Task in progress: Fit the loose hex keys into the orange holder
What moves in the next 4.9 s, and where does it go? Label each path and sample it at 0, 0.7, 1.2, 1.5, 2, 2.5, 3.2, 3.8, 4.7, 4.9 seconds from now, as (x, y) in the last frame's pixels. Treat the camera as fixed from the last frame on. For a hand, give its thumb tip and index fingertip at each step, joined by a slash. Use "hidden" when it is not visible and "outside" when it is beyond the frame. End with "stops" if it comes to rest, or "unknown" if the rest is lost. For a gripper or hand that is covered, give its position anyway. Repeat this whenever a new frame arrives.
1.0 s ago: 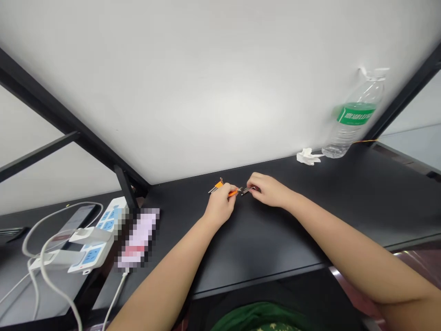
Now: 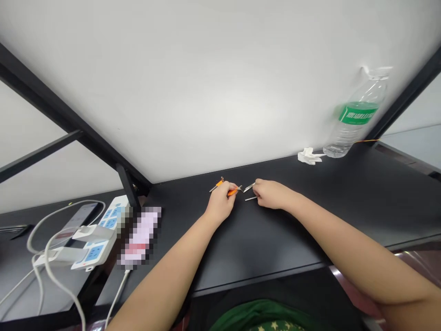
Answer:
medium silver hex key: (252, 199) (242, 190) (243, 190) hidden hidden hidden hidden hidden hidden hidden
medium silver hex key: (249, 188) (249, 188) (249, 188) (249, 188) (252, 194) (241, 190) (243, 195) hidden hidden hidden
small silver hex key: hidden hidden hidden hidden (250, 187) hidden hidden (249, 187) (244, 193) (242, 194)
left hand: (236, 191)/(236, 192) (236, 191)/(236, 192) (238, 194)/(241, 193) (236, 190)/(241, 184) (236, 190)/(240, 180) (235, 190)/(234, 192) (239, 196)/(241, 197) (238, 194)/(239, 194) stops
right hand: (260, 196)/(259, 198) (251, 190)/(247, 193) (248, 193)/(245, 191) (259, 190)/(255, 189) (261, 193)/(260, 194) (251, 191)/(247, 193) (245, 196)/(244, 196) (259, 188)/(254, 188) (254, 196)/(253, 198) (250, 195)/(249, 199)

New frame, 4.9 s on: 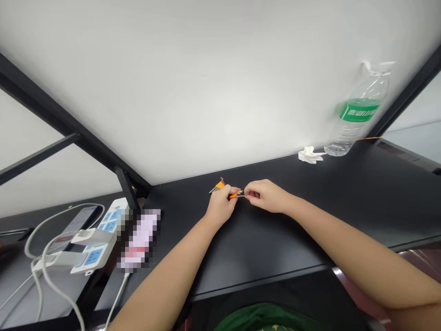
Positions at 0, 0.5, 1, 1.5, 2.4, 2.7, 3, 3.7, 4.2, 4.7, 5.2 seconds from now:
thin silver hex key: hidden hidden hidden hidden (249, 190) (253, 197) (241, 196) (243, 198) hidden hidden hidden
smallest silver hex key: hidden hidden hidden hidden (250, 185) (250, 185) (250, 185) (250, 185) (250, 185) (248, 188) (238, 193)
right hand: (249, 197)/(249, 200) (250, 195)/(250, 198) (247, 196)/(248, 199) (238, 197)/(244, 199) (256, 187)/(255, 190) (260, 197)/(260, 198) (249, 198)/(248, 199) (244, 195)/(249, 198) (241, 204)/(235, 201) (255, 186)/(254, 186) (249, 203)/(248, 205)

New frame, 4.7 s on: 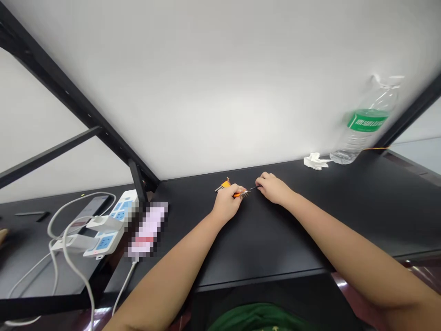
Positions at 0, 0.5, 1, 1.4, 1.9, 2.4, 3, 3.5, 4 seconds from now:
smallest silver hex key: (253, 188) (244, 191) (244, 194) (244, 193) (245, 193) (246, 195) hidden hidden hidden
right hand: (260, 187)/(258, 187) (254, 202)/(252, 203) (252, 202)/(252, 205) (252, 201)/(253, 205) (252, 200)/(253, 204) (253, 198)/(252, 202) (251, 191)/(248, 196) (249, 198)/(240, 189) (250, 196)/(243, 189)

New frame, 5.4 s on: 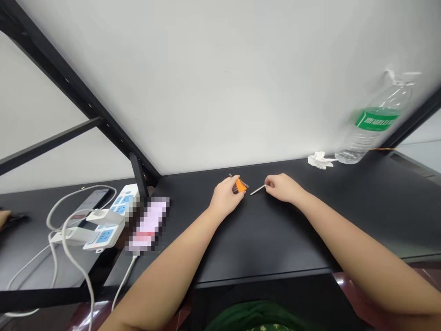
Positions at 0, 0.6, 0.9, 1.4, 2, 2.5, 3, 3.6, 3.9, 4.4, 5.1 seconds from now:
orange hex key holder: (240, 186) (245, 188) (245, 188) (241, 186) (246, 188) (248, 189) (243, 186) (247, 189) (249, 192) (245, 187) (251, 189)
large silver hex key: hidden (250, 190) (253, 185) (261, 186) hidden hidden (260, 191) stops
medium silver hex key: hidden hidden hidden hidden (251, 189) (253, 188) (260, 187) stops
left hand: (242, 191)/(242, 177) (245, 193)/(245, 179) (246, 193)/(246, 187) (244, 192)/(243, 182) (245, 192)/(245, 178) (247, 195)/(247, 181) (247, 192)/(243, 179) (249, 194)/(248, 180) (252, 197)/(253, 187) (248, 195)/(246, 176) (255, 195)/(251, 195)
right hand: (269, 186)/(268, 187) (251, 191)/(248, 187) (258, 188)/(256, 187) (266, 188)/(265, 186) (250, 192)/(251, 188) (256, 193)/(254, 190) (270, 187)/(269, 186) (258, 187)/(258, 185) (256, 192)/(253, 187) (273, 184)/(266, 183) (253, 185)/(249, 186)

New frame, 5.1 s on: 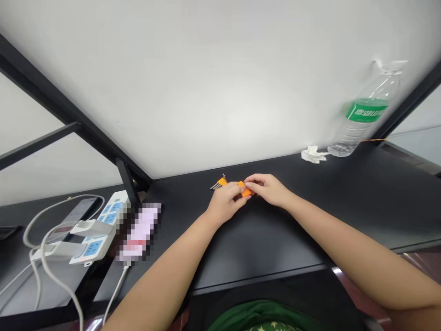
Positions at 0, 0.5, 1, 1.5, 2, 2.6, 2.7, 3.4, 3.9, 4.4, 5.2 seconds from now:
thin silver hex key: hidden hidden hidden hidden hidden hidden hidden hidden hidden (251, 183) (261, 184)
left hand: (248, 196)/(245, 196) (250, 198)/(246, 197) (249, 198)/(246, 193) (249, 199)/(244, 178) (247, 194)/(243, 176) (248, 194)/(245, 178) (248, 196)/(246, 180) (245, 194)/(242, 180) (245, 195)/(243, 180) stops
right hand: (246, 186)/(242, 187) (251, 191)/(243, 188) (260, 185)/(252, 181) (255, 186)/(249, 179) (250, 182)/(244, 178) (258, 180)/(249, 177) (260, 179)/(253, 178) (266, 182)/(261, 185) (266, 183)/(262, 186) (256, 185)/(254, 185) (270, 182)/(269, 185)

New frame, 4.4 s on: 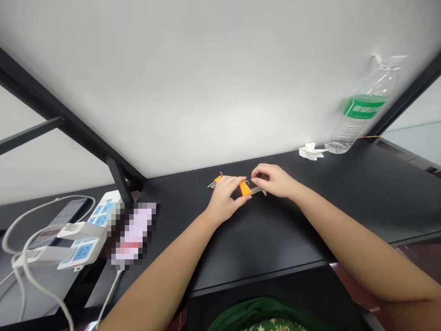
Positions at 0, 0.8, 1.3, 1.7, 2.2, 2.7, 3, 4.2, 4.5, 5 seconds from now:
orange hex key holder: (245, 188) (242, 189) (240, 184) (246, 187) (241, 190) (240, 188) (239, 188) (235, 183) (237, 185) (243, 188)
largest silver hex key: (257, 192) (257, 192) (257, 192) (257, 192) (257, 192) (257, 192) (257, 192) (251, 179) (252, 182) (250, 189)
thin silver hex key: (250, 181) (259, 182) (257, 185) hidden hidden hidden hidden hidden hidden hidden
smallest silver hex key: hidden hidden hidden (247, 179) (259, 181) (258, 185) hidden hidden hidden hidden
left hand: (250, 196)/(248, 179) (244, 193)/(244, 179) (242, 191)/(241, 174) (247, 195)/(248, 176) (244, 195)/(242, 182) (243, 194)/(242, 179) (241, 193)/(241, 178) (239, 188)/(236, 173) (239, 189)/(237, 173) (245, 195)/(244, 177)
right hand: (254, 183)/(253, 183) (269, 180)/(268, 183) (266, 185)/(260, 186) (251, 182)/(246, 183) (264, 177)/(269, 182) (265, 183)/(262, 185) (264, 183)/(260, 184) (260, 177)/(255, 180) (260, 179)/(256, 183) (250, 194)/(247, 189)

